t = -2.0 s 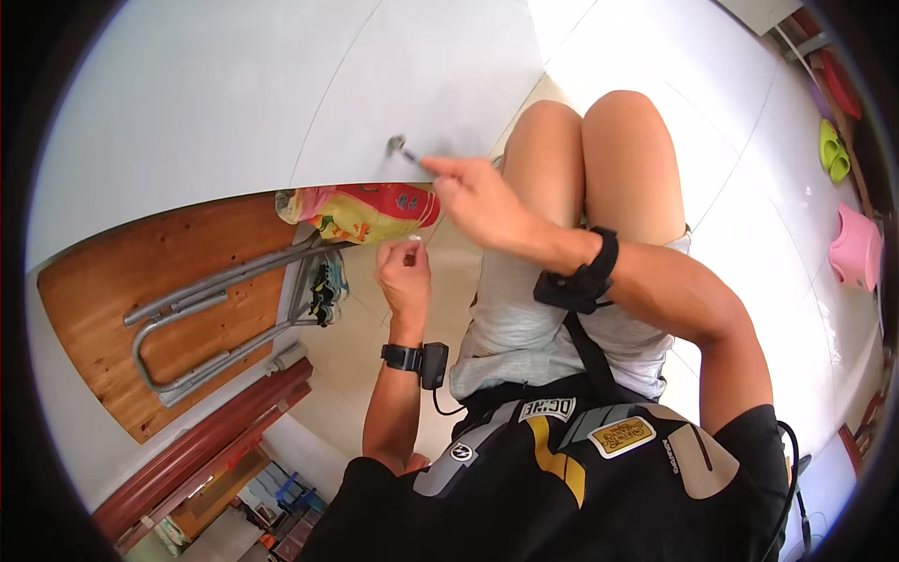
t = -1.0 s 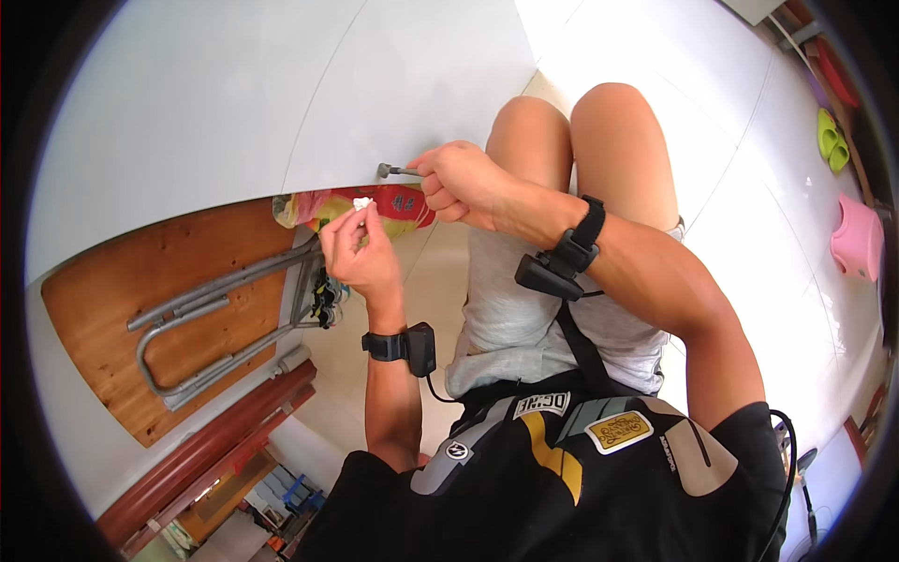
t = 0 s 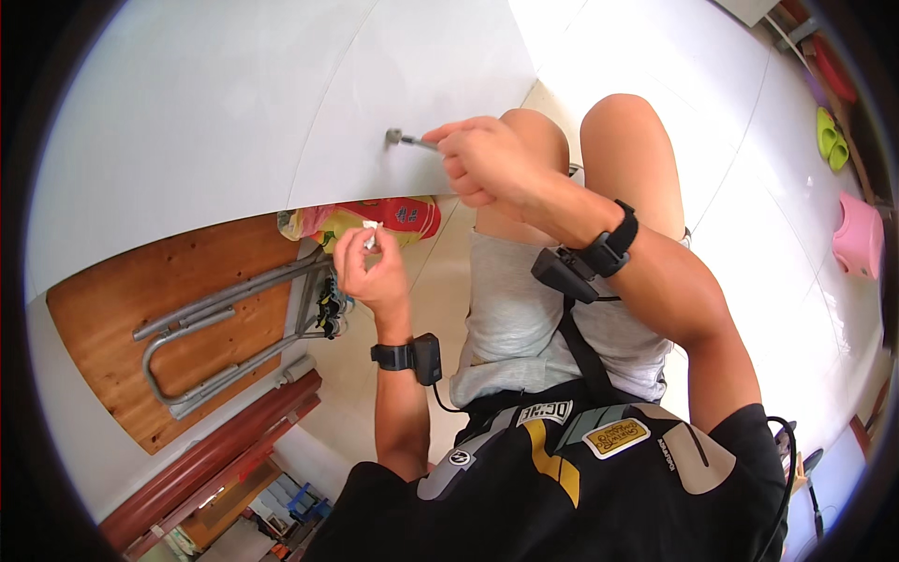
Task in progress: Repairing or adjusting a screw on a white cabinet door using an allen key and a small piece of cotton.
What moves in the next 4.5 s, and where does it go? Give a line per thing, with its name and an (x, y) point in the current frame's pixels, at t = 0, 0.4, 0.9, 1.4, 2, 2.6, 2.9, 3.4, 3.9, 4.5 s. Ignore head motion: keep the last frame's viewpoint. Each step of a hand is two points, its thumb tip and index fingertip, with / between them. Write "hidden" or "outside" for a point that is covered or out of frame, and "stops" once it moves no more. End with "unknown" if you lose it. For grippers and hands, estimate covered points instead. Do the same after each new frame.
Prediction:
slim grey long-handled brush: (417, 142) (425, 123) (437, 104) (458, 78) (475, 57) (489, 18) (494, 29) (545, 41) (503, 2) (516, 7)
small white cotton wad: (371, 226) (376, 140) (383, 121) hidden hidden hidden hidden hidden hidden (423, 225)
left hand: (379, 230)/(373, 229) (382, 147)/(377, 143) (389, 130)/(386, 127) (425, 130)/(428, 135) (427, 55)/(432, 52) (433, 19)/(435, 16) outside (498, 1)/(493, 6) (431, 235)/(429, 230) (427, 231)/(427, 229)
right hand: (447, 154)/(426, 148) (456, 137)/(432, 129) (460, 125)/(439, 114) (478, 92)/(464, 94) (484, 80)/(462, 88) (501, 52)/(480, 40) (498, 50)/(491, 35) (540, 51)/(541, 43) (506, 32)/(501, 16) (519, 37)/(510, 28)

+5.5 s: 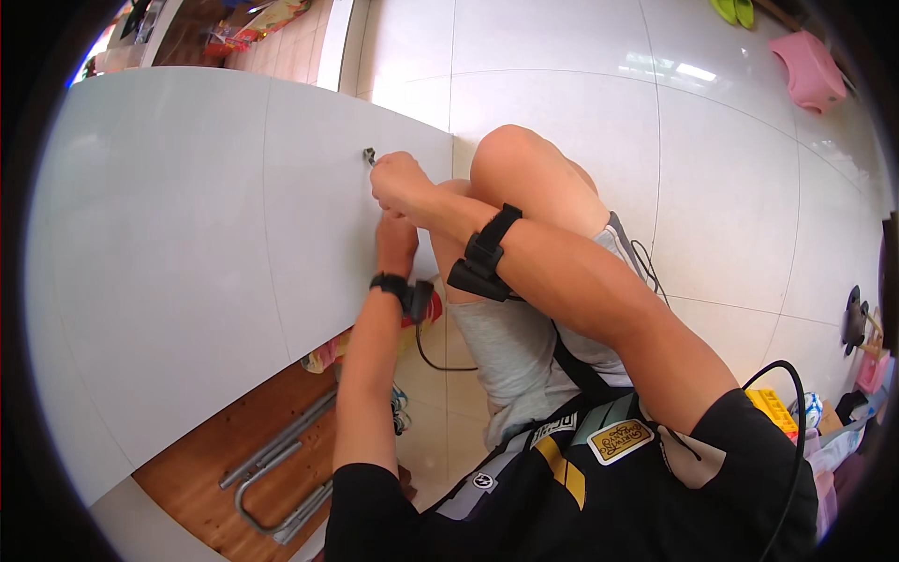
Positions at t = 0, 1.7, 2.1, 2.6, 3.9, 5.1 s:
slim grey long-handled brush: (371, 159) (372, 187) (377, 208) (383, 229) (378, 273) (360, 260)
small white cotton wad: hidden hidden hidden hidden (433, 328) (366, 298)
left hand: (408, 218)/(411, 218) (402, 229)/(407, 220) (445, 327)/(445, 326) (413, 280)/(410, 276) (438, 331)/(436, 328) (374, 305)/(369, 301)
right hand: (380, 175)/(373, 181) (382, 187)/(375, 195) (387, 253)/(384, 259) (385, 243)/(384, 248) (386, 288)/(387, 294) (370, 247)/(376, 249)

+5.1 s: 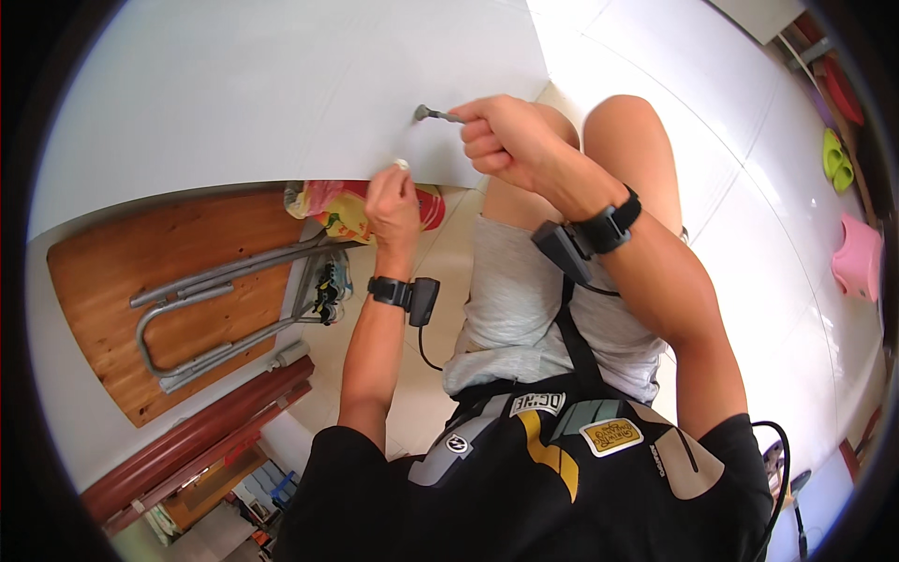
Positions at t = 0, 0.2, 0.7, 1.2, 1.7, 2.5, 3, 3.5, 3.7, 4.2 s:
slim grey long-handled brush: (445, 117) (420, 131) (383, 173) (386, 136) (394, 106) (382, 121) (442, 46) (393, 109) (409, 89) (380, 142)
small white cotton wad: (402, 164) (409, 178) (426, 211) (441, 241) (344, 155) (367, 177) (372, 177) (363, 185) (352, 191) (364, 202)
left hand: (404, 176)/(403, 169) (423, 198)/(422, 194) (446, 283)/(448, 281) (443, 247)/(441, 244) (353, 163)/(346, 164) (373, 182)/(369, 181) (380, 181)/(375, 182) (371, 189)/(366, 190) (358, 194)/(353, 197) (371, 206)/(366, 206)
right hand: (462, 112)/(472, 116) (451, 127)/(428, 133) (424, 181)/(395, 172) (435, 154)/(410, 149) (449, 121)/(422, 110) (440, 124)/(414, 114) (479, 79)/(456, 65) (448, 116)/(424, 108) (455, 112)/(431, 100) (423, 159)/(398, 150)

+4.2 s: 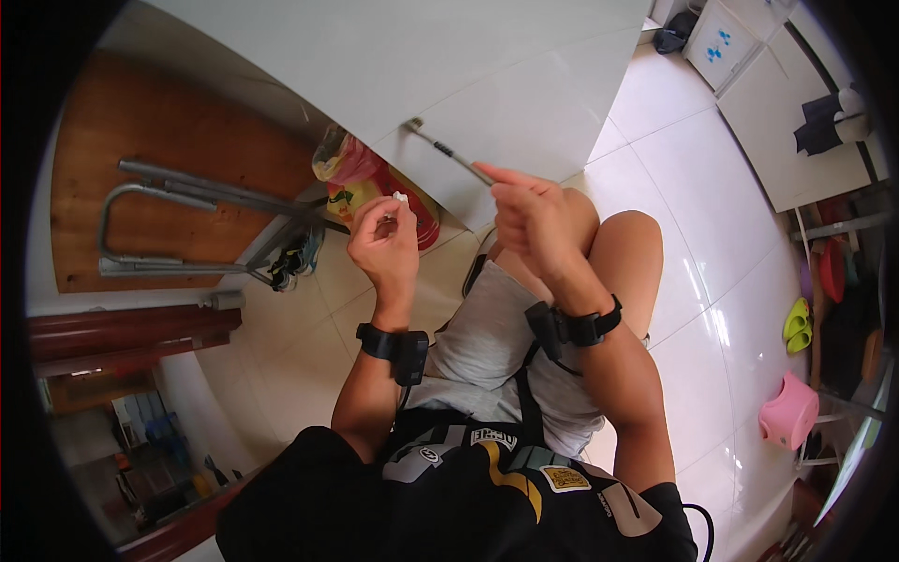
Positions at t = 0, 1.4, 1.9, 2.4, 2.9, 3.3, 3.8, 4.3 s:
slim grey long-handled brush: (457, 157) (521, 108) (471, 130) (456, 123) (424, 140) (416, 141) (509, 75) (453, 51)
small white cotton wad: (400, 198) (381, 154) (418, 155) (407, 238) (447, 232) (436, 231) (394, 252) (348, 269)
left hand: (404, 205)/(400, 203) (389, 164)/(387, 161) (414, 173)/(418, 164) (408, 244)/(403, 232) (442, 242)/(440, 232) (431, 233)/(429, 225) (391, 247)/(390, 240) (345, 266)/(339, 261)
right hand: (487, 193)/(466, 172) (530, 159)/(513, 136) (508, 175)/(496, 148) (472, 187)/(466, 147) (477, 186)/(469, 148) (473, 179)/(463, 136) (507, 155)/(511, 105) (479, 115)/(482, 76)

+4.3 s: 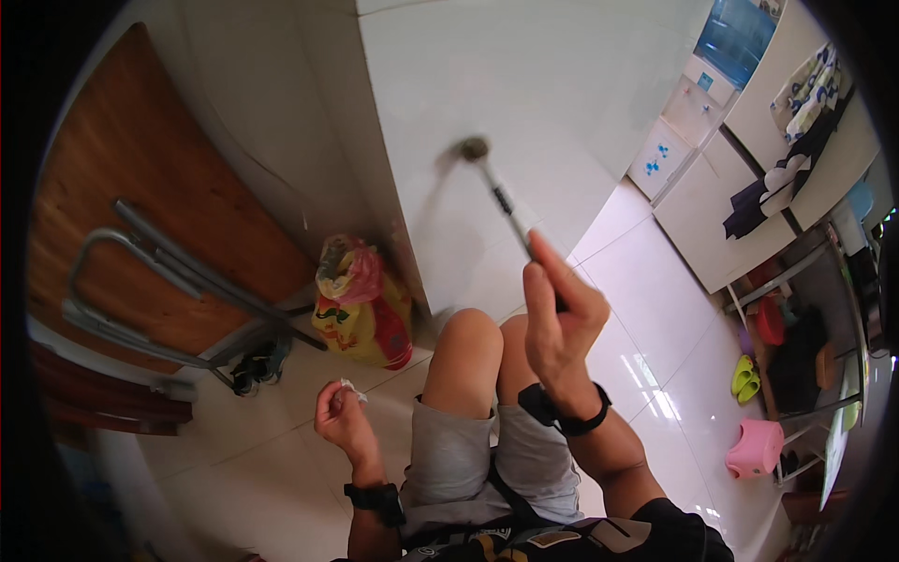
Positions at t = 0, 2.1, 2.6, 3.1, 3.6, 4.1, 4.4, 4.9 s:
slim grey long-handled brush: (513, 218) hidden hidden (604, 302) (444, 223) (445, 240) (397, 176) (451, 218)
small white cotton wad: (351, 389) (399, 385) (404, 383) (353, 366) (365, 145) (381, 188) (374, 39) (391, 145)
left hand: (348, 386)/(342, 380) (404, 385)/(398, 377) (398, 383)/(393, 372) (360, 367)/(355, 360) (359, 170)/(353, 149) (371, 201)/(387, 191) (363, 68)/(383, 33) (369, 151)/(390, 140)

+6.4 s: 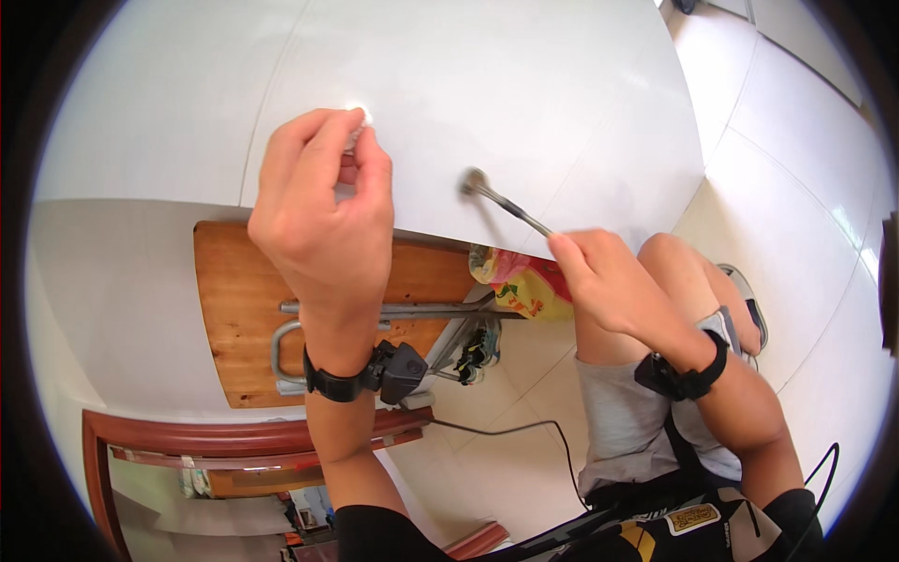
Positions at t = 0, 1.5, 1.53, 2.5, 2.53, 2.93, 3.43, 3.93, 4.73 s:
slim grey long-handled brush: (523, 215) (447, 114) (449, 119) (398, 67) (414, 69) (465, 17) (525, 63) (520, 27) (557, 139)
small white cotton wad: (360, 118) (342, 127) (334, 125) (274, 49) (267, 50) (351, 7) outside outside (473, 177)
left hand: (361, 132)/(357, 112) (324, 146)/(331, 120) (320, 144)/(326, 119) (273, 70)/(269, 49) (268, 70)/(264, 50) (353, 28)/(359, 12) (428, 71)/(437, 52) outside (472, 208)/(485, 183)
right hand: (555, 233)/(575, 270) (484, 122)/(518, 178) (494, 135)/(525, 190) (454, 90)/(430, 127) (467, 93)/(434, 121) (504, 49)/(473, 22) (558, 83)/(526, 56) (572, 68)/(525, 17) (597, 193)/(566, 146)

